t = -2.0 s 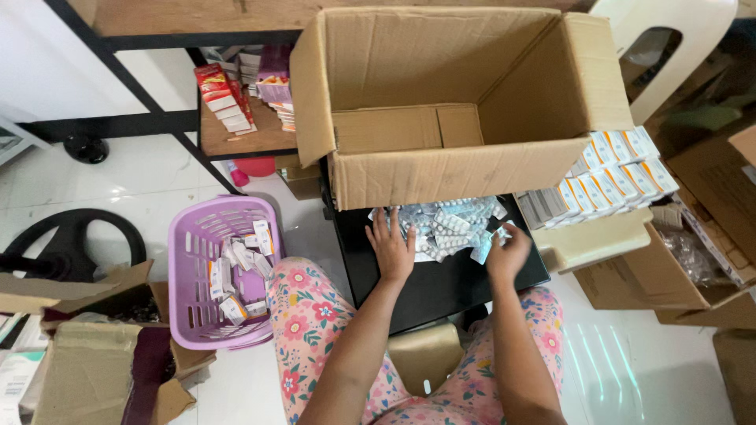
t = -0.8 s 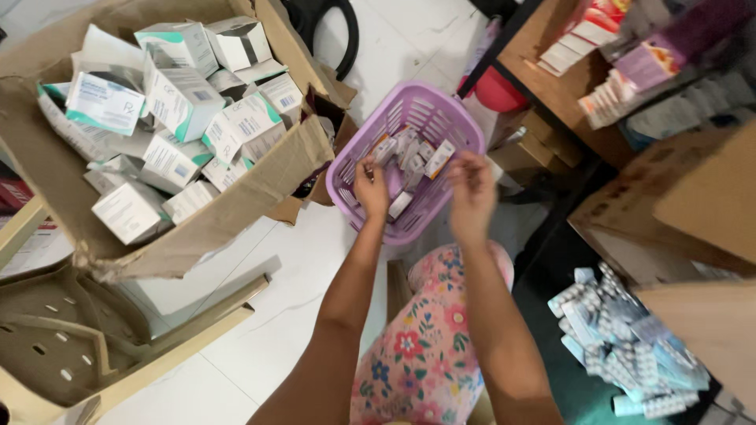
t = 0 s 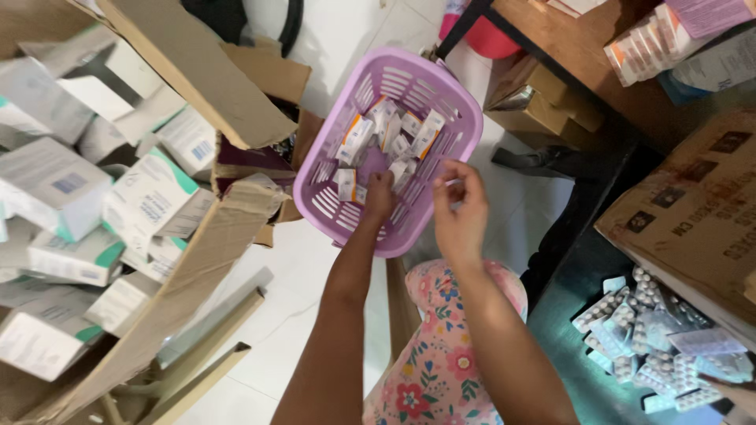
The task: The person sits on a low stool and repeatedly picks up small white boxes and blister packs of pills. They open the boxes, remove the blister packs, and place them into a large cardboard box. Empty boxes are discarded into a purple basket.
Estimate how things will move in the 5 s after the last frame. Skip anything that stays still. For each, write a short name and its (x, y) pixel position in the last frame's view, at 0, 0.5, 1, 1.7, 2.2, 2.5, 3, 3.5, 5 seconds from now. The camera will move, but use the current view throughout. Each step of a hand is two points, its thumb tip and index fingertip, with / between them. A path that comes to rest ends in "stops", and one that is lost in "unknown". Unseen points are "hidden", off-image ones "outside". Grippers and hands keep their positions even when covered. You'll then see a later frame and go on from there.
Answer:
small white and orange medicine box: (399, 175) (378, 273) (502, 382) outside outside (594, 416) (595, 406) outside (599, 305)
left hand: (395, 192)/(392, 173) (378, 281)/(368, 253) (453, 378)/(486, 353) outside outside (591, 421)/(608, 405) outside (585, 419)/(626, 404) (573, 316)/(611, 293)
right hand: (435, 182)/(444, 164) (455, 236)/(454, 226) (508, 393)/(536, 378) outside (595, 415)/(608, 410) (565, 402)/(580, 395) (569, 384)/(569, 370) outside (599, 418)/(621, 408)

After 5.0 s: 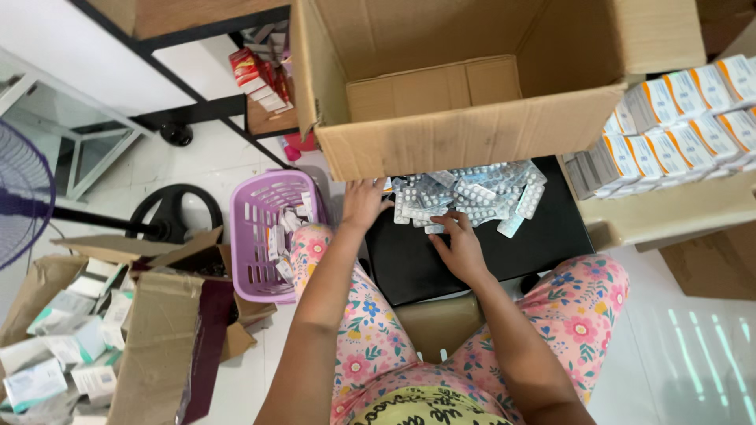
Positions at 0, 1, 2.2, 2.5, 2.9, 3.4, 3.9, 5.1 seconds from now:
small white and orange medicine box: hidden hidden hidden hidden hidden (242, 205) (275, 234) (421, 255)
left hand: (389, 204)/(383, 175) (251, 234)/(247, 234) (280, 228)/(265, 235) (285, 234)/(271, 231) (315, 233)/(311, 225) (257, 228)/(253, 221) (283, 261)/(278, 250) (413, 242)/(410, 234)
right hand: (432, 237)/(433, 220) (238, 203)/(235, 198) (273, 228)/(259, 223) (266, 216)/(249, 190) (272, 214)/(256, 193) (257, 212)/(246, 211) (313, 234)/(312, 220) (428, 253)/(431, 248)

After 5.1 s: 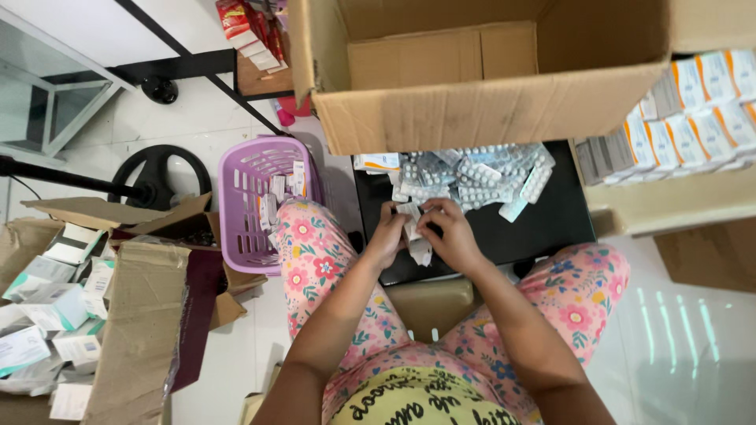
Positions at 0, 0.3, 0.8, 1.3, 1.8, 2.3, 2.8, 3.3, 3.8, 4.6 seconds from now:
small white and orange medicine box: (413, 230) (412, 229) (376, 195) (374, 199) (381, 192) stops
stack of silver-blue blister packs: hidden hidden hidden hidden hidden (428, 175) (418, 169) (431, 173) (423, 176) (452, 194)
left hand: (406, 216)/(403, 207) (414, 223)/(402, 204) (378, 191)/(354, 171) (375, 194)/(346, 176) (380, 193)/(355, 179) (432, 175)/(441, 168) (430, 166)/(415, 154) (435, 173)/(439, 166) (431, 166)/(435, 170) (448, 174)/(458, 185)
right hand: (421, 230)/(425, 224) (423, 229)/(424, 224) (434, 221)/(433, 209) (472, 201)/(473, 188) (484, 186)/(490, 174) (464, 194)/(461, 191) (452, 170)/(459, 166) (459, 165)/(467, 160) (438, 188)/(443, 191) (465, 208)/(467, 208)

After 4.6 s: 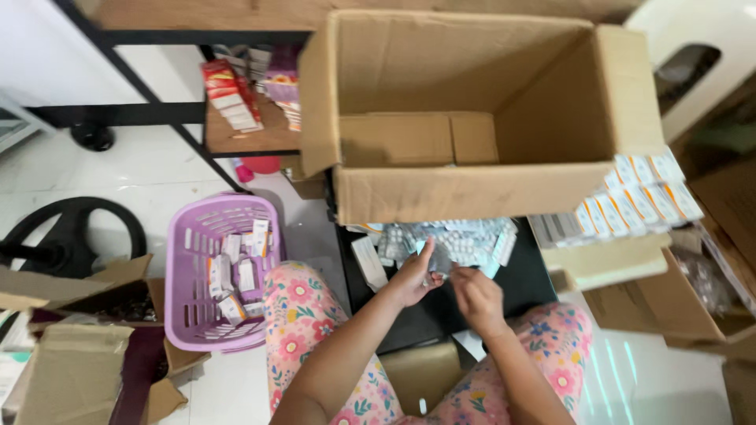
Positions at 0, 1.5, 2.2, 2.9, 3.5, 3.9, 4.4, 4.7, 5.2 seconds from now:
stack of silver-blue blister packs: (437, 260) (426, 269) (431, 281) (413, 254) (419, 254) (418, 262) (415, 266) (421, 261) (410, 261)
left hand: (433, 241)/(441, 251) (434, 254)/(437, 262) (445, 278)/(450, 275) (425, 246)/(422, 247) (431, 250)/(430, 249) (430, 257)/(428, 254) (426, 256)/(428, 256) (431, 261)/(434, 259) (420, 256)/(421, 255)
right hand: (456, 275)/(460, 276) (423, 305)/(431, 243) (432, 312)/(436, 250) (470, 251)/(481, 243) (463, 263)/(476, 263) (438, 289)/(438, 278) (463, 265)/(465, 259) (442, 276)/(439, 269) (471, 258)/(472, 248)

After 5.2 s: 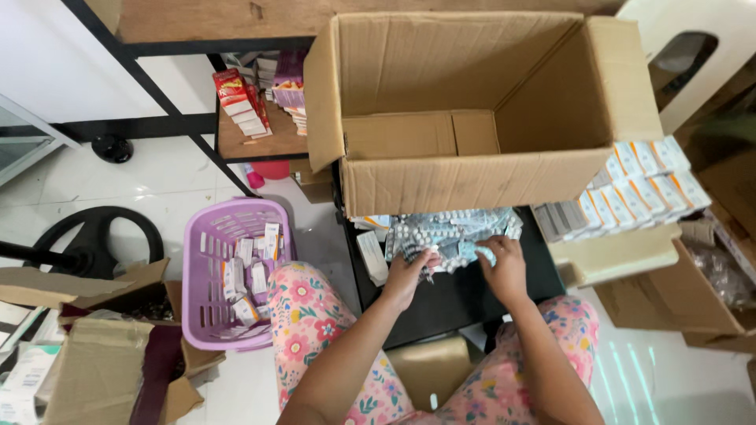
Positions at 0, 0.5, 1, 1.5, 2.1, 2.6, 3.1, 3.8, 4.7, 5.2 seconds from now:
stack of silver-blue blister packs: (418, 259) (422, 254) (437, 261) (448, 278) (438, 262) (446, 268) (450, 283) (446, 268) stops
light blue blister pack: (501, 259) (501, 259) (501, 259) (501, 259) (501, 259) (501, 259) (501, 259) (505, 255) (515, 250) (471, 267)
left hand: (428, 253)/(429, 252) (433, 249)/(431, 248) (448, 265)/(446, 262) (456, 271)/(460, 270) (450, 255)/(451, 254) (454, 256)/(454, 253) (464, 279)/(464, 277) (460, 264)/(456, 255) (460, 264)/(457, 258) (465, 264)/(463, 256)
right hand: (478, 253)/(478, 244) (469, 249)/(473, 249) (459, 257)/(456, 252) (442, 306)/(454, 244) (504, 248)/(521, 254) (495, 265)/(499, 263) (458, 317)/(476, 257) (499, 275)/(507, 262) (517, 261)/(525, 254) (482, 269)/(478, 271)

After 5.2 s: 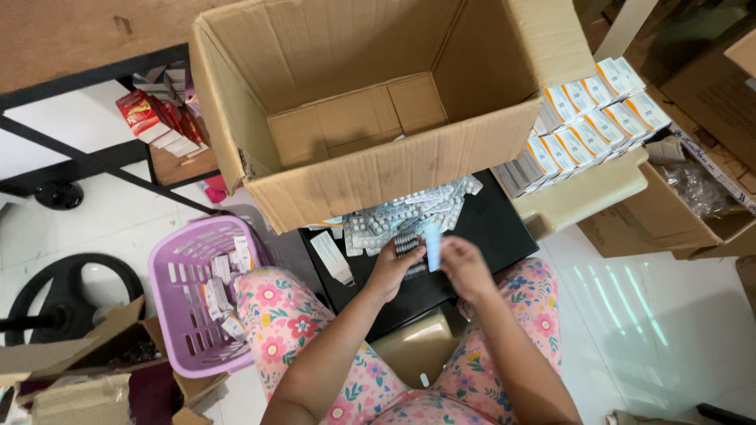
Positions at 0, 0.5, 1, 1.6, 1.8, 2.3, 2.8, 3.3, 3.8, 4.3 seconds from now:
stack of silver-blue blister packs: (410, 253) (414, 257) (415, 270) (406, 259) (401, 254) stops
left hand: (422, 247)/(421, 237) (427, 257)/(421, 244) (427, 269)/(429, 258) (419, 253)/(415, 243) (413, 247)/(409, 238) stops
right hand: (444, 246)/(440, 249) (430, 259)/(427, 243) (410, 300)/(408, 242) (422, 271)/(429, 232) (423, 263)/(422, 254) (423, 263)/(423, 257) (422, 263)/(423, 257) (424, 257)/(426, 250) (423, 259)/(425, 250) (418, 265)/(421, 249)

